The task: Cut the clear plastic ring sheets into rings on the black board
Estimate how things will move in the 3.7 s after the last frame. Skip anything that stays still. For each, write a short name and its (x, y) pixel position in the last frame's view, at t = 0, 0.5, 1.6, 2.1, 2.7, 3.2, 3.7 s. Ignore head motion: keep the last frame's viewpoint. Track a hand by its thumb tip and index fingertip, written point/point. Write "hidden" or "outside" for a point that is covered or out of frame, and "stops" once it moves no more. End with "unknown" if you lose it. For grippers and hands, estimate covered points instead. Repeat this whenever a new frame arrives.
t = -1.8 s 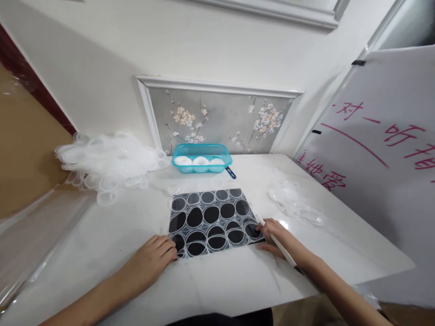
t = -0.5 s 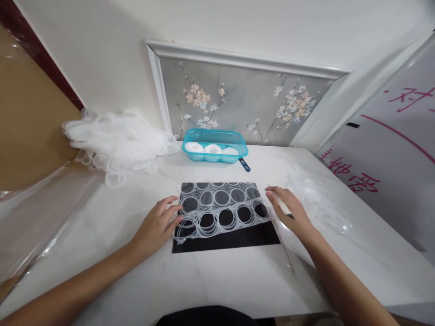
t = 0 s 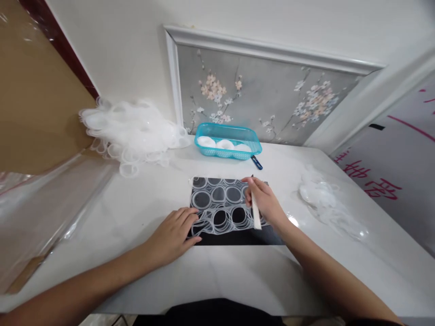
white craft knife: (256, 208) (223, 189) (222, 196) (216, 221) (237, 194) (239, 193) (238, 198)
left hand: (201, 237)/(199, 222) (191, 223)/(198, 223) (188, 229)/(199, 216) (187, 228)/(199, 215) (191, 221)/(207, 214) (205, 226)/(214, 211) (206, 226)/(216, 211)
right hand: (247, 179)/(242, 178) (210, 180)/(204, 195) (203, 200)/(201, 199) (201, 209)/(196, 211) (221, 198)/(218, 200) stops

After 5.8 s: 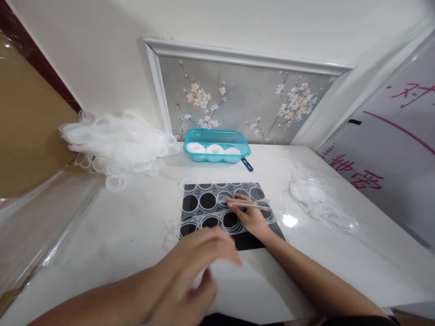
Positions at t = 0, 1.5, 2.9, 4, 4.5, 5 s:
white craft knife: (247, 205) (272, 174) (266, 180) (277, 186) (292, 189) (274, 194)
left hand: (208, 266)/(234, 246) (224, 246)/(222, 220) (257, 239)/(242, 210) (269, 243)/(256, 206) stops
right hand: (230, 204)/(225, 202) (257, 165)/(251, 160) (267, 178)/(258, 173) (278, 182)/(267, 178) (272, 189)/(264, 190) (261, 192)/(254, 194)

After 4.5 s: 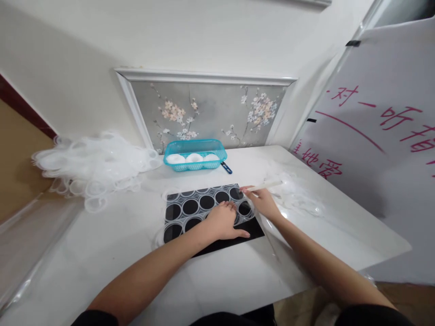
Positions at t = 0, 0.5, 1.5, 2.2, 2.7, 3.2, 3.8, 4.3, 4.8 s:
white craft knife: (262, 187) (250, 194) (240, 196) (241, 198) (261, 163) (225, 200) (213, 226) (207, 205) (209, 208)
left hand: (249, 238)/(236, 207) (249, 237)/(236, 209) (240, 241)/(225, 211) (241, 238)/(226, 212) (237, 240)/(226, 214) (215, 246)/(208, 221) (215, 252)/(209, 220) (204, 257)/(199, 225) (195, 254)/(192, 227)
right hand: (246, 189)/(241, 191) (238, 194)/(234, 196) (224, 199)/(221, 200) (224, 201)/(221, 201) (248, 160)/(243, 159) (208, 205)/(205, 206) (207, 217)/(201, 213) (193, 207)/(189, 209) (190, 215)/(188, 215)

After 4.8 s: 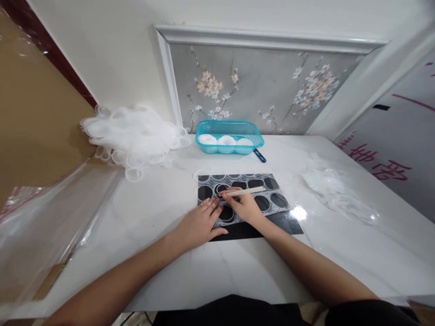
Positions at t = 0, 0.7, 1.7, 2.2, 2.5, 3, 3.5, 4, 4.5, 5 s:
white craft knife: (243, 191) (242, 182) (224, 193) (254, 143) (277, 157) (311, 71) (289, 161) (307, 183) (294, 176) (318, 151)
clear plastic ring bundle: hidden hidden hidden (231, 139) (233, 189) (250, 110) (243, 170) (234, 184) (245, 185) (262, 176)
left hand: (228, 233)/(222, 207) (227, 238)/(221, 206) (224, 239)/(213, 211) (217, 231)/(213, 208) (213, 177)/(212, 168) outside/(363, 296) (237, 158)/(231, 183) (247, 155)/(255, 170) (254, 180)/(273, 187) (264, 209)/(269, 225)
right hand: (223, 195)/(219, 195) (238, 178)/(231, 172) (207, 201)/(202, 202) (230, 143)/(223, 145) (253, 157)/(236, 159) (270, 74)/(270, 74) (262, 154)/(252, 151) (256, 196)/(240, 196) (270, 191)/(264, 196) (307, 147)/(290, 146)

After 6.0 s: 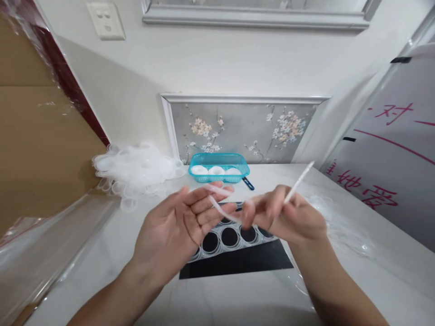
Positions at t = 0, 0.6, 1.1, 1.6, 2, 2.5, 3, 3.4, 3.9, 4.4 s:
white craft knife: (296, 185) (246, 184) (274, 178) (259, 175) (278, 187) (293, 193) (295, 195) (265, 218) (276, 230) (271, 219)
clear plastic ring sheet: (226, 230) (226, 230) (226, 230) (226, 230) (226, 230) (226, 230) (226, 230) (226, 230) (232, 230) (231, 242)
clear plastic ring bundle: (224, 205) (215, 191) (229, 190) (227, 187) (234, 168) (238, 165) (237, 168) (237, 171) hidden hidden
left hand: (194, 185)/(220, 187) (192, 189)/(204, 179) (233, 207)/(240, 211) (232, 195)/(224, 200) (236, 180)/(231, 169) (241, 170)/(231, 168) (234, 169)/(231, 167) (221, 210)/(212, 209) (189, 259)/(187, 270) (194, 237)/(193, 242)
right hand: (286, 208)/(268, 219) (251, 177)/(239, 179) (258, 171)/(247, 170) (244, 171)/(236, 173) (259, 183)/(253, 185) (275, 187)/(268, 189) (276, 189)/(268, 190) (256, 229)/(253, 234) (281, 257)/(286, 269) (275, 241)/(280, 248)

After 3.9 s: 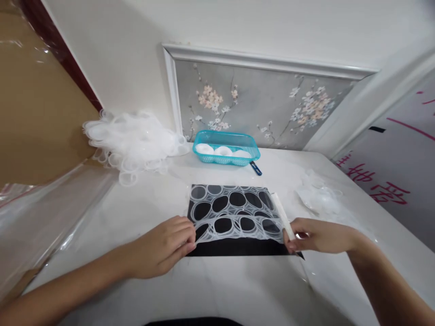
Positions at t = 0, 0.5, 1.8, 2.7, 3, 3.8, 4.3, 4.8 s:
white craft knife: (285, 220) (282, 208) (226, 200) (265, 181) (249, 205) (235, 232) (273, 207) (273, 213)
clear plastic ring sheet: (235, 214) (233, 225) (237, 225) stops
left hand: (193, 243)/(189, 254) (197, 220)/(194, 224) (204, 243)/(204, 224) (203, 242)/(204, 223) (218, 248)/(217, 221) (224, 251)/(222, 223) (228, 247)/(227, 222) (245, 255)/(243, 229)
right hand: (287, 246)/(290, 257) (284, 231)/(287, 237) (206, 207)/(205, 210) (240, 177)/(234, 178) (227, 209)/(224, 212) (224, 220)/(218, 219) (251, 202)/(246, 202) (251, 210)/(246, 208)

